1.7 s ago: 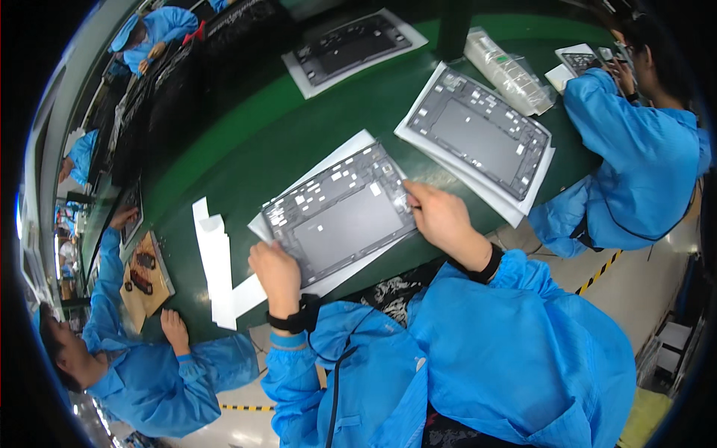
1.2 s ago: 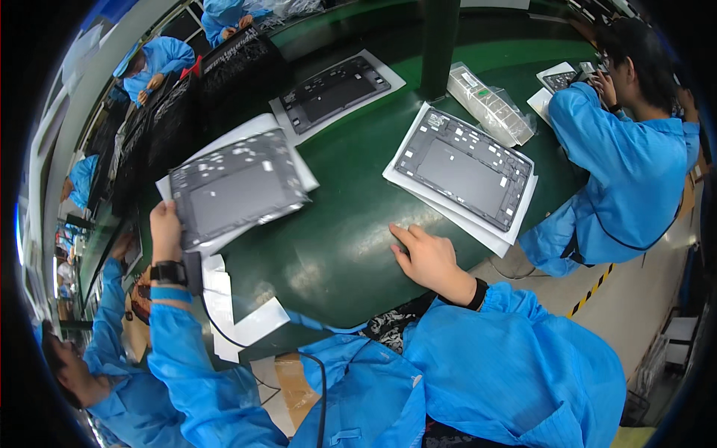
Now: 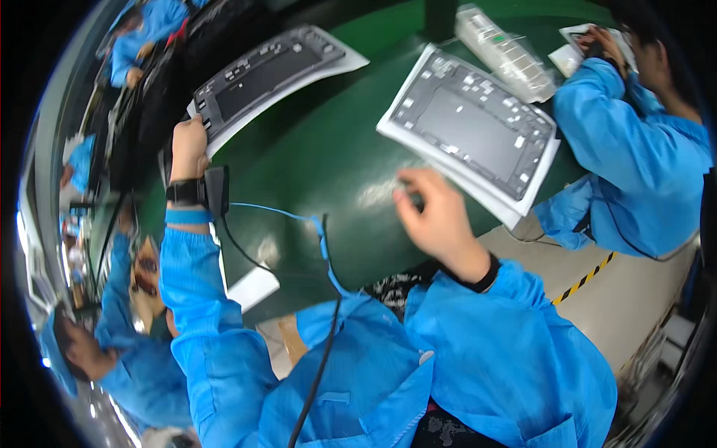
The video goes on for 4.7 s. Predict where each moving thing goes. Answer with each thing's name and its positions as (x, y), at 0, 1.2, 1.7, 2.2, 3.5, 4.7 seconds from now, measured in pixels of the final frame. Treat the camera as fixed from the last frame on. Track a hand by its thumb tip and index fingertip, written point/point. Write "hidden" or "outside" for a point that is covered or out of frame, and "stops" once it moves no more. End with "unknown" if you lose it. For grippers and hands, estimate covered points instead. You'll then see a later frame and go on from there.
gray tablet housing on white foam sheet: (267, 77) (324, 207) (337, 203) stops
strip of gray adhesive pads: (504, 53) (504, 53) (504, 53) (504, 53) (509, 51) (286, 212)
white backing paper strip: (251, 291) (228, 288) stops
left hand: (204, 113)/(214, 119) (234, 285)/(219, 277) (94, 409)/(66, 373) unknown
right hand: (399, 195)/(399, 174) (412, 191)/(418, 180) unknown

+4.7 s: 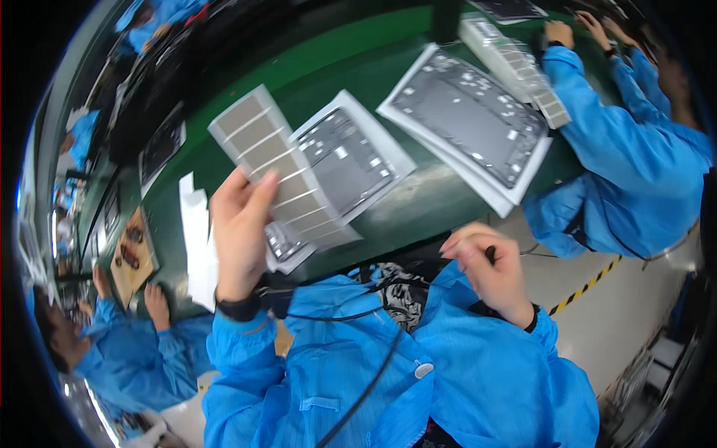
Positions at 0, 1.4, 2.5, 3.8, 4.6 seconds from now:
strip of gray adhesive pads: (282, 170) (261, 262) (257, 257) (246, 250) (258, 263)
black tweezers: hidden (255, 198) (287, 170) (287, 169) (262, 209)
left hand: (273, 177)/(278, 160) (258, 256)/(254, 230) (252, 246)/(239, 217) (278, 231)/(261, 208) (279, 267)/(261, 238)
right hand: (463, 243)/(448, 255) (247, 199)/(251, 202) (279, 164)/(279, 165) (280, 159)/(287, 169) (256, 212)/(260, 213)

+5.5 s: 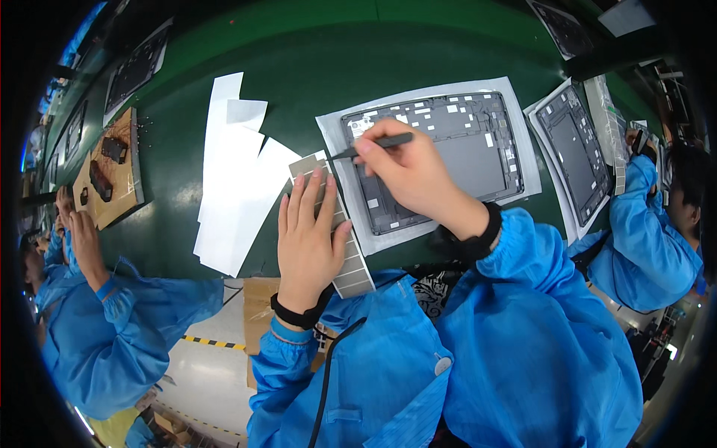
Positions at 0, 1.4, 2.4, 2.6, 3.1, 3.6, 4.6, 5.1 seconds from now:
strip of gray adhesive pads: (332, 225) (320, 202) (331, 222) (332, 223) (338, 205) (346, 177) stops
black tweezers: (372, 146) (416, 202) (325, 131) (323, 134) (324, 136) (551, 165) (538, 170) (607, 184)
left hand: (343, 222)/(330, 176) (362, 235)/(361, 210) (341, 222)/(327, 183) (343, 221)/(329, 182) unknown
right hand: (362, 144)/(361, 149) (407, 200)/(404, 199) (314, 134)/(318, 137) (314, 139)/(319, 139) (312, 135)/(314, 137) (556, 156)/(547, 157) (536, 165)/(532, 168) (618, 180)/(605, 176)

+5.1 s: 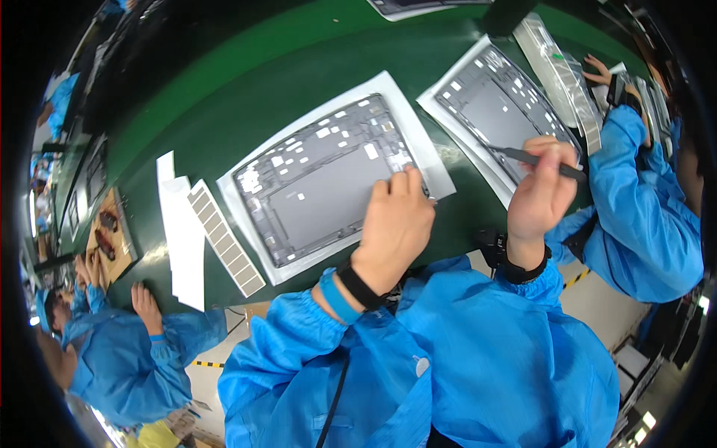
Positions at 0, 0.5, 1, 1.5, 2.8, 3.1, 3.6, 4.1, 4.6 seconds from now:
gray tablet housing on white foam sheet: (327, 179) (327, 179) (313, 147) (204, 60) (176, 88) stops
gray tablet housing on white foam sheet: (428, 6) (428, 6) (428, 6) (428, 6) (295, 117) (328, 179) (327, 189) stops
strip of gray adhesive pads: (225, 239) (225, 239) (225, 239) (225, 239) (225, 239) (225, 239) (264, 274) (271, 272) (266, 264)
black tweezers: (536, 160) (464, 132) (433, 143) (413, 165) (456, 119) (433, 144) (271, 210) (260, 201) (260, 198)
left hand: (428, 207)/(411, 193) (233, 218)/(226, 226) (219, 181)/(222, 192) (145, 85)/(148, 92) (203, 166)/(214, 152) (259, 222)/(244, 204) (278, 265)/(261, 236) (288, 265)/(272, 234) unknown
right hand: (553, 149)/(532, 150) (452, 133)/(460, 136) (425, 143)/(432, 142) (408, 172)/(419, 165) (449, 80)/(418, 84) (426, 145)/(428, 132) (255, 212)/(263, 215) (247, 207)/(255, 206) (244, 203)/(248, 200)

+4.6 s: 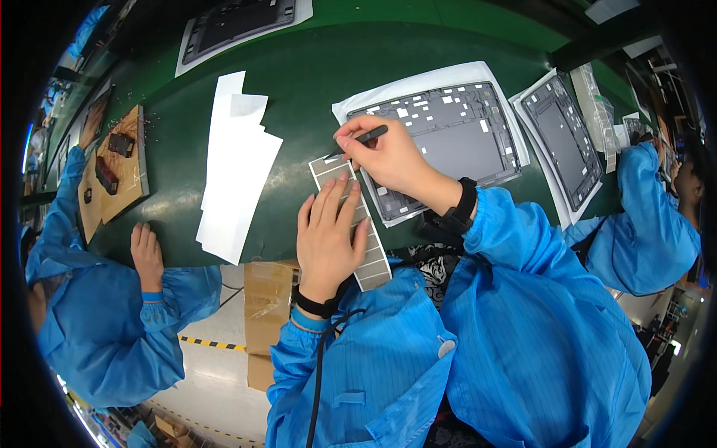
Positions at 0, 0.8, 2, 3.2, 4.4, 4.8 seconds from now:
strip of gray adhesive pads: (344, 213) (335, 200) (343, 215) (355, 223) (312, 180) (327, 201)
black tweezers: (357, 141) (417, 182) (453, 153) (385, 132) (407, 123) (358, 119)
right hand: (339, 141)/(339, 141) (403, 178)/(401, 176) (446, 143)/(444, 152) (374, 129)/(365, 127) (405, 110)/(400, 115) (349, 116)/(349, 123)

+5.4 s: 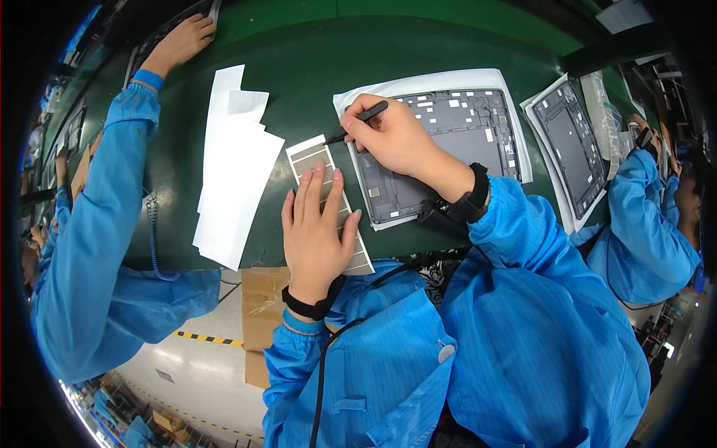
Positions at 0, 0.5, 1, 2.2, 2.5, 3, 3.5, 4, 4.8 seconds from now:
gray tablet housing on white foam sheet: (435, 152) (435, 152) (435, 152) (435, 152) (435, 152) (435, 152) (425, 147) (422, 79) outside
strip of gray adhesive pads: (330, 206) (330, 206) (332, 206) (335, 189) (335, 189) (335, 189) (335, 189) (335, 189) hidden
black tweezers: (357, 122) (357, 122) (358, 120) (533, 156) (535, 154) (536, 152) (534, 154) (506, 161) (487, 184)
left hand: (352, 212)/(338, 173) (351, 210)/(334, 169) (358, 201)/(334, 161) (467, 207)/(469, 187) (472, 197)/(472, 182) (500, 193)/(503, 159) (365, 145)/(329, 139) (303, 46)/(295, 45) (517, 13)/(499, 8)
right hand: (343, 122)/(346, 128) (344, 121)/(348, 127) (345, 117)/(347, 123) (529, 153)/(533, 150) (530, 149)/(535, 149) (530, 147)/(532, 145) (540, 155)/(538, 154) (503, 164)/(506, 161) (488, 191)/(497, 187)

